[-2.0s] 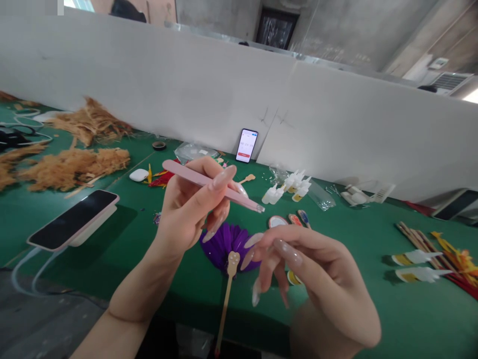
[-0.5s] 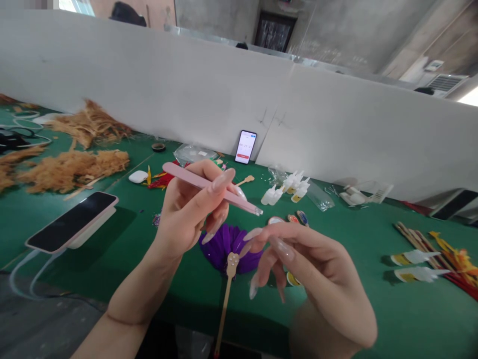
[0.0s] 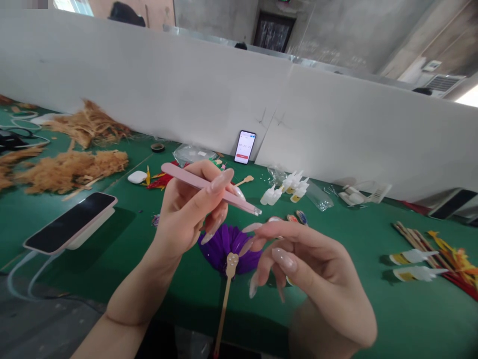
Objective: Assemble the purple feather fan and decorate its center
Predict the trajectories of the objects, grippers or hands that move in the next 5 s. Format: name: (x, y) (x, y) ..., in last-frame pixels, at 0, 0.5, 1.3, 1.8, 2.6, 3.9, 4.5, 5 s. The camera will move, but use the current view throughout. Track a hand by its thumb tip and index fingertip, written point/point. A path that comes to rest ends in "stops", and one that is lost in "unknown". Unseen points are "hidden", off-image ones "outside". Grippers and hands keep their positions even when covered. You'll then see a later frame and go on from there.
pink tweezers: (210, 187) (211, 188) (210, 188) (212, 188) (210, 187) (224, 197) (234, 206) (234, 198)
left hand: (219, 177)/(236, 197) (219, 178)/(239, 196) (220, 178)/(240, 194) (220, 179)/(240, 195) (226, 178)/(239, 198) (251, 197)/(260, 196) (263, 211)/(275, 212) (265, 210)/(279, 204)
right hand: (275, 252)/(259, 234) (269, 246)/(259, 242) (271, 252)/(263, 246) (273, 254)/(272, 253) (279, 249)/(273, 228) (270, 239)/(264, 193) (319, 230)/(303, 189) (312, 233)/(298, 192)

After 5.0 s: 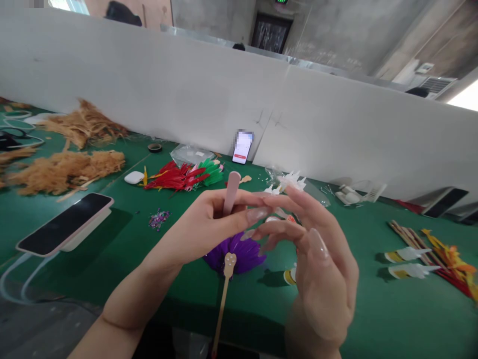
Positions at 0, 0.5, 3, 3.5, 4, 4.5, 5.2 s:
pink tweezers: (230, 197) (227, 196) (220, 194) (225, 196) (223, 195) (221, 193) (230, 213)
left hand: (261, 209)/(275, 203) (263, 208)/(273, 208) (254, 210)/(256, 215) (258, 208)/(261, 207) (256, 205)/(259, 205) (253, 205)/(253, 210) unknown

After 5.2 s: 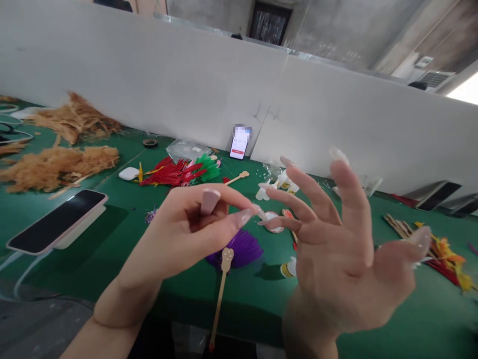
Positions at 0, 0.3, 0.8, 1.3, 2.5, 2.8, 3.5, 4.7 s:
pink tweezers: (224, 208) (229, 217) (239, 225) (212, 211) (201, 215) (198, 216) (221, 217) (218, 200)
right hand: (413, 225)/(339, 163) outside/(362, 160) (464, 239)/(353, 162) (444, 218)/(335, 161) (440, 224)/(342, 171) (448, 225)/(338, 172) (474, 244)/(383, 174) (374, 268)/(290, 196)

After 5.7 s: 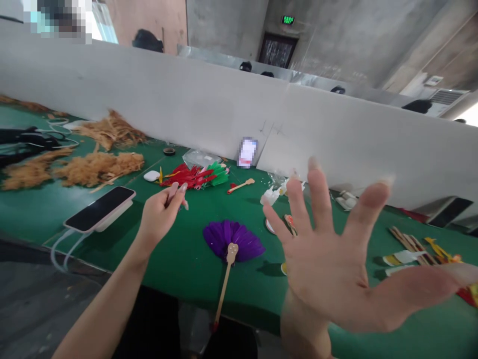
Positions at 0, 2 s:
pink tweezers: (169, 195) (226, 321)
left hand: (183, 192)/(183, 208) (262, 334)/(285, 324)

